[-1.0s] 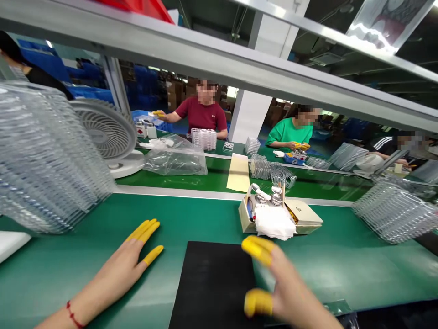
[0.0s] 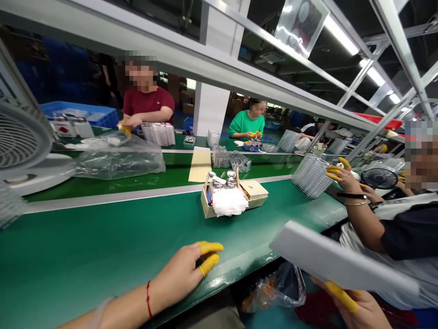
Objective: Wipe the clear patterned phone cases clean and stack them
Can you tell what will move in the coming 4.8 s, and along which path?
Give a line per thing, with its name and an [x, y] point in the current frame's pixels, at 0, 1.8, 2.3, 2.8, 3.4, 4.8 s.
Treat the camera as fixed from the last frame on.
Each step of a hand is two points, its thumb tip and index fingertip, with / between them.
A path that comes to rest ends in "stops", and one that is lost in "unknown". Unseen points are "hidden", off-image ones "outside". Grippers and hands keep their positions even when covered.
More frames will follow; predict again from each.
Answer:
stack of clear phone cases: [220, 157] [218, 159] [200, 161] [163, 165] [151, 250] [154, 266]
black mat with white underside: [339, 262] hidden hidden hidden [216, 234] [216, 234]
right hand: [324, 282]/[319, 274] [212, 153]/[216, 151] unknown

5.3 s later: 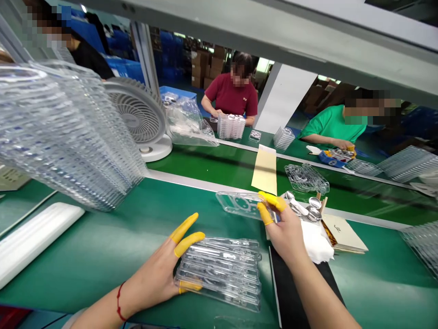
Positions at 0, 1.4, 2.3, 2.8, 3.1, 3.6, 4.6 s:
stack of clear phone cases: [220, 270] [221, 266] [223, 266] [222, 268] [221, 267] [218, 297] [221, 270]
left hand: [200, 284]/[202, 236] [201, 282]/[212, 242] [200, 282]/[211, 246] [201, 277]/[212, 243] [201, 278]/[211, 243] [172, 305]/[193, 309] [197, 276]/[210, 249]
right hand: [262, 206]/[258, 197] [236, 228]/[230, 219] [241, 252]/[234, 231] [241, 233]/[236, 216] [241, 261]/[230, 236] [244, 299]/[232, 261] [245, 263]/[232, 236]

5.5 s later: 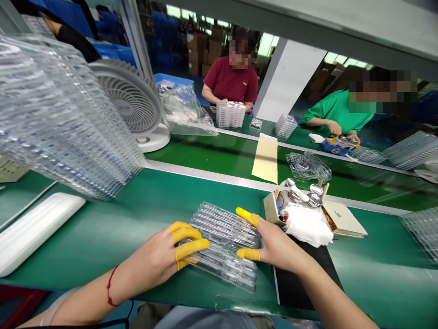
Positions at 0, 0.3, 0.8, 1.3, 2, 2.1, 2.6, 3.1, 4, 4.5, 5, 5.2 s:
stack of clear phone cases: [222, 245] [222, 246] [221, 252] [221, 251] [218, 246] [216, 243] [214, 237] [213, 234] [216, 235] [217, 235] stops
left hand: [194, 253]/[209, 245] [197, 260]/[209, 250] [197, 262]/[207, 219] [197, 261]/[209, 230] [195, 263]/[189, 215] [193, 255]/[187, 215] [196, 273]/[191, 210] [172, 225]/[188, 201] [201, 212]/[198, 195] [193, 208]/[197, 195] [198, 222]/[191, 205] [200, 226]/[195, 204]
right hand: [237, 252]/[234, 212] [239, 247]/[235, 213] [246, 225]/[234, 215] [240, 233]/[229, 220] [238, 262]/[251, 227] [227, 270]/[247, 218] [227, 265]/[234, 224] [222, 265]/[248, 212] [223, 266]/[249, 212] [227, 259]/[253, 213] [253, 242]/[254, 209] [247, 225]/[246, 203]

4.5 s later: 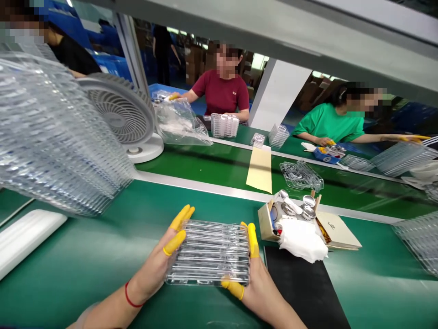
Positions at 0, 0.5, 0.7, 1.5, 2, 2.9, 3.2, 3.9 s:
left hand: [184, 225]/[190, 208] [189, 241]/[184, 219] [191, 245]/[187, 218] [190, 241]/[183, 214] [191, 240]/[182, 211] [194, 246]/[187, 215] [192, 242]/[187, 214] [189, 286]/[188, 232]
right hand: [220, 279]/[248, 226] [247, 260]/[248, 223] [241, 242]/[241, 216] [234, 254]/[233, 210] [227, 251]/[233, 206] [225, 239]/[232, 203] [244, 274]/[238, 214] [248, 298]/[246, 229]

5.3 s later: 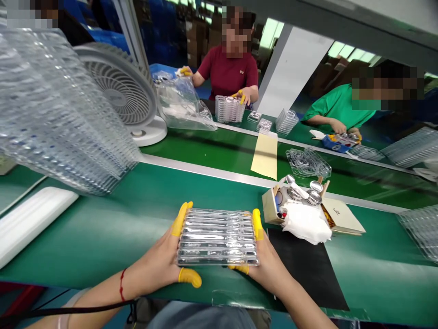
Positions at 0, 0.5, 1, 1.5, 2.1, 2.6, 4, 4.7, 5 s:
stack of clear phone cases: [218, 238] [215, 240] [220, 247] [224, 248] [223, 251] [222, 250] [219, 249] [222, 248] [226, 245]
small white wipe: hidden hidden [291, 178] [278, 192] [257, 214] [252, 222] [226, 244] [242, 244] [187, 258]
left hand: [200, 279]/[186, 203] [196, 255]/[186, 207] [199, 263]/[183, 219] [206, 271]/[189, 223] [204, 271]/[192, 225] [203, 268]/[191, 223] [205, 265]/[194, 221] [205, 268]/[193, 221] [204, 265]/[196, 223]
right hand: [230, 262]/[254, 213] [242, 273]/[258, 209] [300, 187]/[298, 193] unknown

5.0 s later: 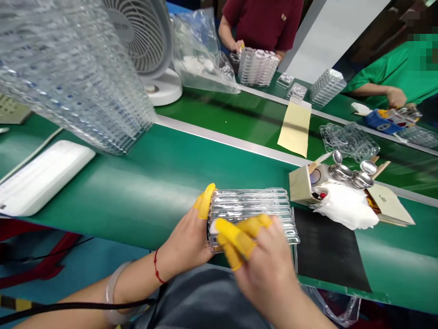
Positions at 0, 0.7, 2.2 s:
stack of clear phone cases: [252, 218] [246, 218] [275, 224]
small white wipe: [214, 227] [278, 228] [319, 224]
left hand: [225, 233]/[221, 192] [227, 235]/[219, 189] [252, 234]/[287, 191]
right hand: [241, 234]/[232, 233] [284, 238]/[277, 229] [324, 226]/[322, 220]

